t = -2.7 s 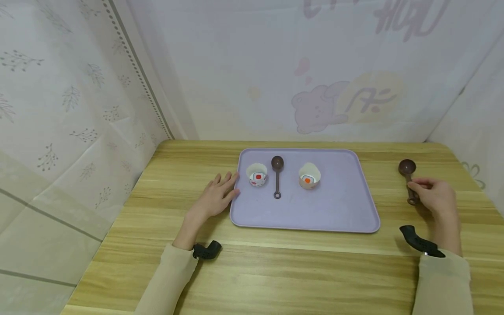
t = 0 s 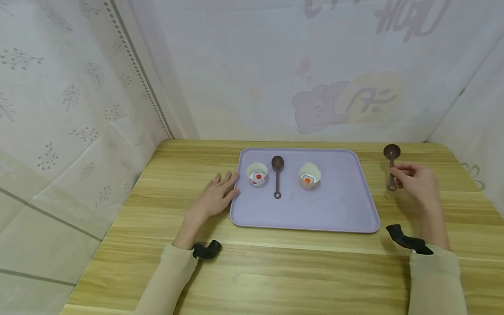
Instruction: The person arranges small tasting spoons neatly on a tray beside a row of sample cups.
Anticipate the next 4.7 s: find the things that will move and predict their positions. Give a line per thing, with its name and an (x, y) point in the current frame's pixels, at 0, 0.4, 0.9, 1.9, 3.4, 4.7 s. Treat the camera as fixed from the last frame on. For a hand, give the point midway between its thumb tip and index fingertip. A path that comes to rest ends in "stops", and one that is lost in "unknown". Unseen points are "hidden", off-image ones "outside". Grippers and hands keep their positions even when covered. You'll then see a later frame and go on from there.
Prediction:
brown plastic measuring spoon: (392, 165) (386, 165) (380, 165) (364, 164) (342, 169) (335, 173)
right hand: (389, 169) (383, 168) (376, 167) (361, 167) (339, 173) (331, 177)

